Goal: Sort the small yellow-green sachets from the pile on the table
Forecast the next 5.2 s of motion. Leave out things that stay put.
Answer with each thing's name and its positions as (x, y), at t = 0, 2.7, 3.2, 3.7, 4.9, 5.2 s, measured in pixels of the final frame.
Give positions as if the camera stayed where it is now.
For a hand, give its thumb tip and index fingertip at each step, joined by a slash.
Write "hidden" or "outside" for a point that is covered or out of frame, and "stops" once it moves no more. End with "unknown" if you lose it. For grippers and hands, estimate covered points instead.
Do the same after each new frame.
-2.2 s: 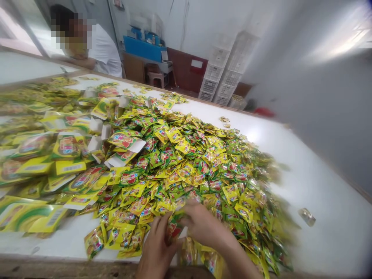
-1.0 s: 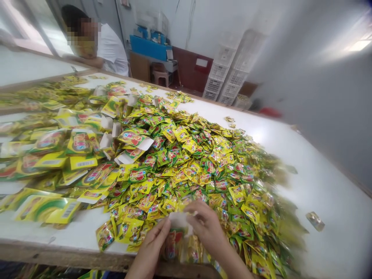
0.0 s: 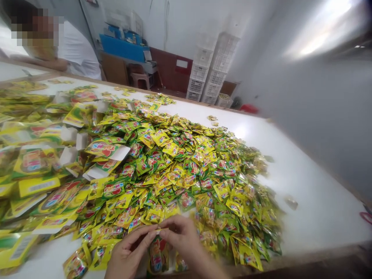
yellow-green carton: (56, 223) hidden (166, 241) (165, 252) (161, 256) (160, 255)
right hand: (161, 232)/(161, 228) (189, 200)/(181, 199) (185, 205)/(183, 199) unknown

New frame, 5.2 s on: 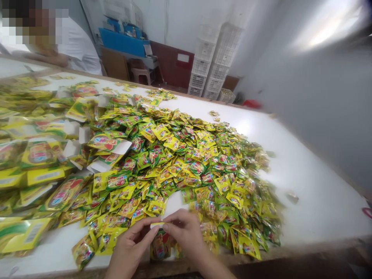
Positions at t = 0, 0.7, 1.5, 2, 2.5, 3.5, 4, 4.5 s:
left hand: (157, 228)/(159, 220) (156, 244)/(159, 226) (160, 242)/(160, 223) (160, 242)/(163, 226) (158, 241)/(162, 224) (163, 240)/(171, 226) unknown
right hand: (162, 227)/(164, 222) (167, 239)/(164, 232) (164, 235)/(163, 242) (166, 232)/(170, 240) (164, 233)/(165, 240) (171, 238)/(168, 233) (183, 198)/(187, 194) (174, 227)/(174, 222)

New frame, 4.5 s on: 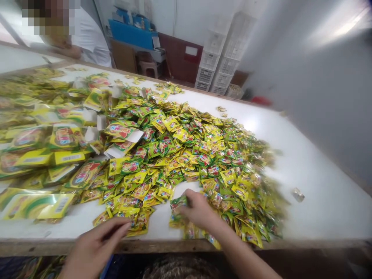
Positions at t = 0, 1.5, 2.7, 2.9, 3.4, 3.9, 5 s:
yellow-green carton: hidden (138, 159) (178, 219) (178, 221) (176, 222) (174, 223) hidden
bunch of yellow-green sachets: (179, 205) (184, 212) (191, 199) (185, 204) hidden hidden hidden
left hand: (133, 230)/(132, 225) (130, 163)/(128, 167) (181, 214)/(175, 216) (186, 218)/(184, 209) (183, 221)/(184, 209) (171, 213)/(173, 205) unknown
right hand: (182, 210)/(182, 205) (183, 213)/(184, 208) (194, 201)/(191, 202) (190, 208)/(185, 204) (176, 227)/(177, 220) (178, 214)/(174, 209) (206, 159)/(201, 153)

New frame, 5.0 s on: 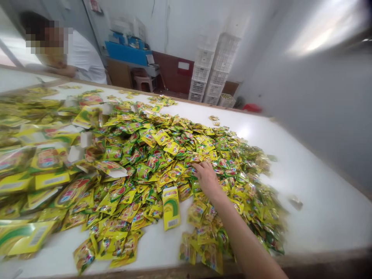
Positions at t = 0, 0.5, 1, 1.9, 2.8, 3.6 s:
yellow-green carton: (171, 208) (171, 206) (171, 214) (172, 230) (177, 232) (174, 242)
bunch of yellow-green sachets: hidden (192, 189) (187, 192) (199, 200) (183, 212) hidden
right hand: (198, 171)/(193, 165) (191, 187)/(194, 183) (188, 195)/(190, 192) (199, 195)/(200, 190) (186, 211)/(181, 202) (185, 224)/(186, 220)

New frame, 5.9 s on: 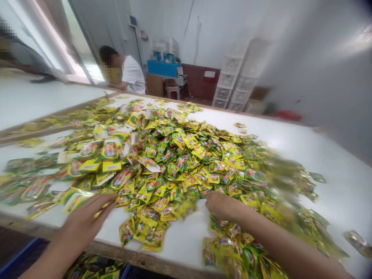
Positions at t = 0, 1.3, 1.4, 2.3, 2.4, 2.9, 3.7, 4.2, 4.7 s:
yellow-green carton: (148, 164) (204, 226) (204, 223) (196, 247) (195, 243) (192, 240) (194, 244) hidden hidden
bunch of yellow-green sachets: hidden hidden hidden hidden hidden hidden hidden (221, 217) (216, 211)
left hand: (117, 205)/(120, 196) (211, 223)/(205, 213) (209, 222)/(205, 216) (195, 231)/(197, 226) (193, 227)/(194, 222) (190, 220)/(190, 215) (194, 229)/(196, 227) unknown
right hand: (219, 212)/(212, 215) (210, 213)/(211, 210) (207, 208)/(207, 202) (199, 234)/(203, 230) (199, 229)/(196, 223) (197, 218)/(195, 218) (197, 229)/(200, 229) (238, 220)/(227, 210) (219, 213)/(220, 210)

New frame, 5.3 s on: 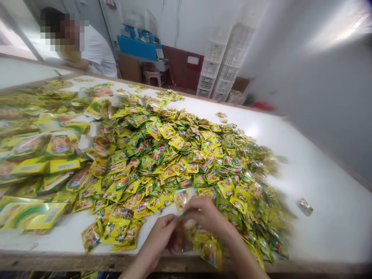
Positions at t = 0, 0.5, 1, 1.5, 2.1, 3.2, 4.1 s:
yellow-green carton: (62, 145) (62, 145) (83, 174) (110, 209) (169, 227) (167, 235) (167, 234)
bunch of yellow-green sachets: (185, 221) (182, 205) (179, 205) (179, 209) (175, 208) (177, 217) hidden
left hand: (184, 215)/(183, 229) (88, 215)/(90, 218) unknown
right hand: (186, 216)/(181, 218) (185, 200)/(179, 203) (184, 201)/(178, 205) (184, 207)/(183, 206) (186, 209)/(184, 212) (178, 218)/(172, 218) (162, 247)/(162, 240)

